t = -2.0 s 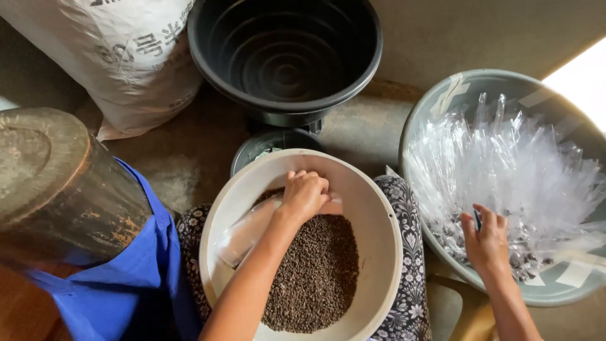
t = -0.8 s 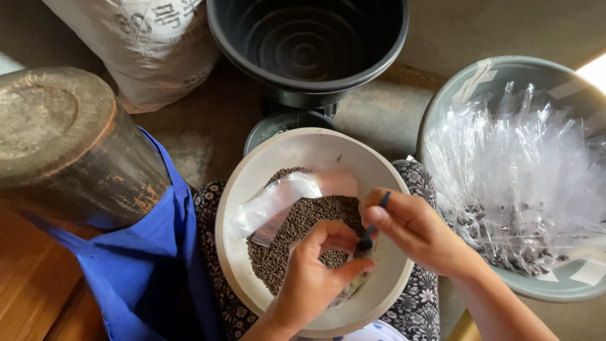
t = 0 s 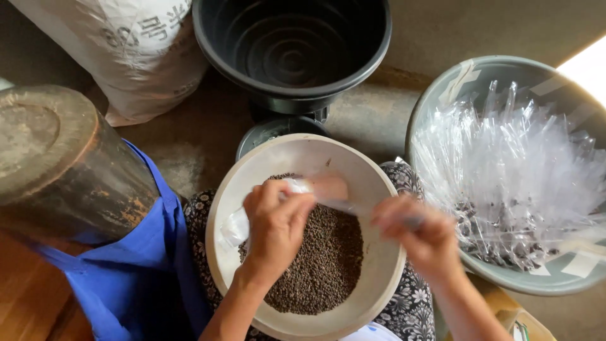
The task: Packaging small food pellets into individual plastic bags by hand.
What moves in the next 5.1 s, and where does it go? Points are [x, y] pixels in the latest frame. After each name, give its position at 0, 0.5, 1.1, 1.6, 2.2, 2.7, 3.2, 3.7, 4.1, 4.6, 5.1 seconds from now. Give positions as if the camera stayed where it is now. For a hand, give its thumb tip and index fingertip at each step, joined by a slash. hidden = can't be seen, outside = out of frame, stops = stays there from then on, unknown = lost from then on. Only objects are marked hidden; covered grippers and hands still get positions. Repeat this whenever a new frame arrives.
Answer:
small blue spoon: [411, 223] [359, 205] [370, 214] [455, 212] [439, 196] [343, 224] [339, 233] [397, 202] [367, 243] [339, 282] [356, 227]
small clear plastic bag: [336, 205] [340, 204] [346, 210] [404, 169] hidden hidden hidden hidden hidden hidden hidden
small clear plastic bag: hidden hidden hidden hidden hidden [329, 193] [305, 270] [335, 275] [346, 236] [319, 254] [331, 231]
left hand: [313, 199]/[313, 206] [335, 230]/[342, 225] [352, 242]/[354, 220] [334, 146]/[335, 158] [330, 183]/[326, 182] [333, 190]/[335, 186] [328, 263]/[281, 250] [358, 248]/[344, 232] [376, 260]/[348, 190] [315, 214]/[315, 196] [334, 233]/[332, 222]
right hand: [395, 231]/[385, 232] [342, 204]/[350, 206] [348, 215]/[354, 204] [442, 202]/[440, 209] [429, 193]/[412, 193] [355, 210]/[348, 186] [342, 250]/[337, 253] [403, 197]/[385, 200] [344, 250]/[333, 239] [346, 286]/[321, 283] [335, 235]/[334, 228]

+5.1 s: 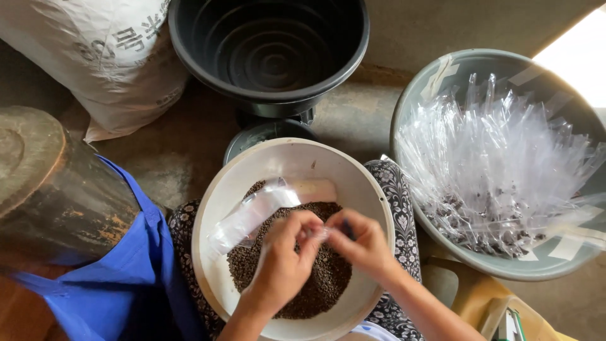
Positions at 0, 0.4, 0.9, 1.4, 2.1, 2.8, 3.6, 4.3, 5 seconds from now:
small blue spoon: [347, 228] [358, 231] [360, 243] [466, 206] [421, 217] [351, 233] [391, 216] [357, 227] [398, 252]
small clear plastic bag: [321, 234] [331, 229] [334, 242] [414, 172] hidden hidden hidden hidden hidden
small clear plastic bag: hidden hidden hidden hidden [312, 232] [337, 270] [323, 211] [331, 238] [327, 205]
left hand: [324, 236]/[321, 226] [336, 234]/[333, 237] [336, 222]/[331, 218] [323, 163]/[327, 177] [344, 232]/[347, 223] [354, 281]/[334, 259] [293, 206]/[299, 209] [330, 254]/[326, 243] [274, 174]/[275, 169]
right hand: [326, 237]/[325, 230] [337, 234]/[329, 228] [346, 242]/[343, 244] [451, 200]/[450, 195] [315, 243]/[308, 234] [342, 234]/[343, 241] [366, 222]/[364, 227] [336, 235]/[335, 228] [384, 249]/[376, 251]

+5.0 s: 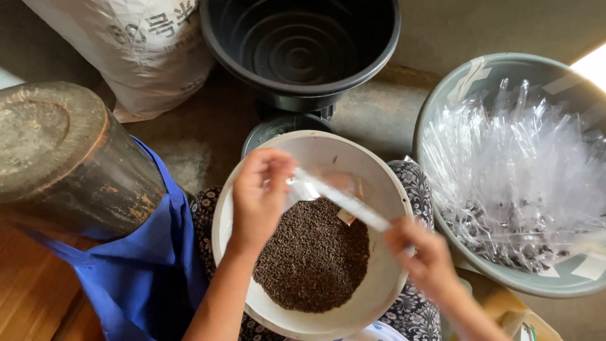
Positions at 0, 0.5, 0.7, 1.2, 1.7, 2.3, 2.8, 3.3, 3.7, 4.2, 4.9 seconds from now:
small blue spoon: [409, 250] [436, 216] [355, 225] [340, 232] [402, 197] [363, 206] [376, 205] [342, 218] [352, 225] [407, 203] [421, 198]
small clear plastic bag: hidden [348, 207] [341, 218] [289, 278] [327, 252] [325, 214] [300, 201] [334, 236] [309, 271] [346, 248] [355, 204]
left hand: [291, 165]/[291, 160] [342, 208]/[347, 206] [349, 215]/[352, 209] [315, 267]/[271, 252] [355, 247]/[339, 223] [350, 224]/[339, 192] [283, 184]/[290, 180] [341, 251]/[328, 241] [333, 251]/[308, 243] [362, 249]/[346, 233] [332, 212]/[333, 211]
right hand: [394, 246]/[387, 247] [451, 197]/[433, 201] [348, 226]/[341, 201] [337, 238]/[338, 247] [408, 189]/[393, 194] [345, 218]/[337, 208] [369, 190]/[347, 195] [334, 240]/[325, 231] [353, 209]/[350, 224] [403, 205]/[386, 206] [395, 204]/[392, 198]

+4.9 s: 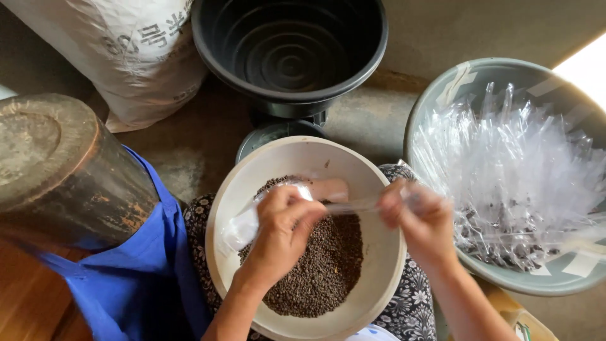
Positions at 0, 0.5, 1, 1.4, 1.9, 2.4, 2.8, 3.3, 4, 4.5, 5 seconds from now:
small blue spoon: [413, 200] [343, 207] [357, 236] [355, 253] [492, 210] [408, 223] [332, 235] [384, 199] [359, 242] [341, 272] [367, 205]
small clear plastic bag: [348, 207] [330, 204] [326, 253] [303, 205] hidden hidden hidden hidden hidden hidden hidden
small clear plastic bag: hidden hidden hidden hidden hidden [316, 217] [291, 271] [320, 272] [331, 228] [318, 243] [349, 218]
left hand: [326, 215]/[327, 214] [326, 230]/[334, 227] [322, 233]/[322, 231] [267, 165]/[270, 170] [334, 201]/[337, 194] [337, 220]/[333, 214] [301, 256]/[264, 248] [343, 248]/[330, 231] [357, 240]/[338, 198] [309, 200]/[310, 195] [331, 233]/[341, 216]
right hand: [388, 206]/[384, 200] [330, 210]/[338, 214] [339, 243]/[338, 258] [334, 246]/[333, 250] [478, 209]/[493, 199] [320, 230]/[313, 226] [327, 237]/[332, 248] [384, 198]/[372, 205] [334, 239]/[325, 231] [345, 273]/[318, 266] [356, 206]/[343, 198]

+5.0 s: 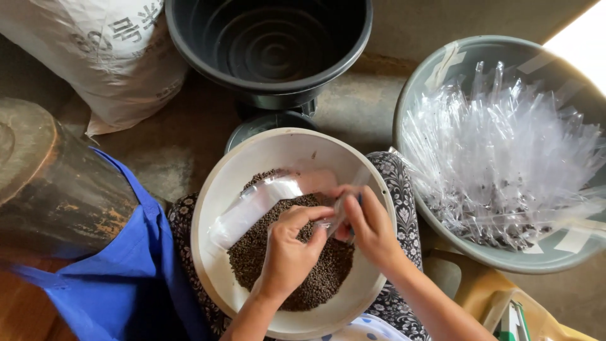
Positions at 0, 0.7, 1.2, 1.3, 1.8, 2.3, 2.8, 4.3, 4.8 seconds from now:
small blue spoon: [359, 200] [347, 224] [406, 223] [464, 200] [352, 224] [335, 219] [383, 188] [328, 282] [360, 202]
small clear plastic bag: [341, 214] [313, 234] [334, 192] [394, 151] hidden hidden hidden hidden hidden
small clear plastic bag: hidden hidden hidden hidden [315, 212] [283, 269] [325, 240] [306, 252] [338, 214]
left hand: [323, 230]/[332, 213] [315, 242]/[316, 232] [272, 168]/[281, 175] [321, 201]/[310, 211] [321, 205]/[322, 201] [314, 259]/[267, 252] [344, 238]/[325, 213] [306, 200]/[304, 197] [329, 222]/[324, 221]
right hand: [348, 201]/[334, 193] [326, 230]/[322, 235] [386, 217]/[380, 216] [447, 195]/[446, 193] [361, 210]/[350, 185] [333, 221]/[340, 232] [375, 194]/[360, 192] [331, 281]/[313, 276] [344, 210]/[339, 201]

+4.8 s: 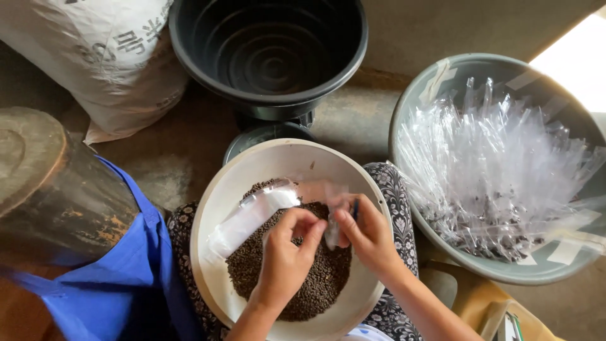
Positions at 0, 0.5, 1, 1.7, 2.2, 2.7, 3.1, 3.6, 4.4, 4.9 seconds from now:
small blue spoon: [355, 208] [355, 220] [355, 230] [401, 221] [431, 215] [419, 210] [321, 213] [349, 224] [407, 175] [381, 203]
small clear plastic bag: [333, 220] [346, 228] [326, 234] [314, 235] [365, 168] hidden hidden hidden hidden hidden
small clear plastic bag: hidden hidden hidden hidden hidden [323, 195] [301, 266] [324, 277] [344, 206] [333, 232]
left hand: [324, 228]/[319, 227] [337, 245]/[342, 238] [328, 231]/[329, 224] [307, 213]/[305, 220] [309, 151]/[308, 146] [323, 196]/[324, 192] [327, 287]/[290, 277] [339, 284]/[323, 273] [308, 239]/[311, 258] [322, 247]/[334, 240]
right hand: [339, 216]/[334, 207] [355, 231]/[345, 206] [330, 240]/[331, 234] [324, 243]/[321, 237] [414, 212]/[411, 211] [432, 194]/[414, 201] [317, 234]/[311, 232] [346, 204]/[343, 229] [386, 177]/[380, 181] [336, 210]/[330, 216]

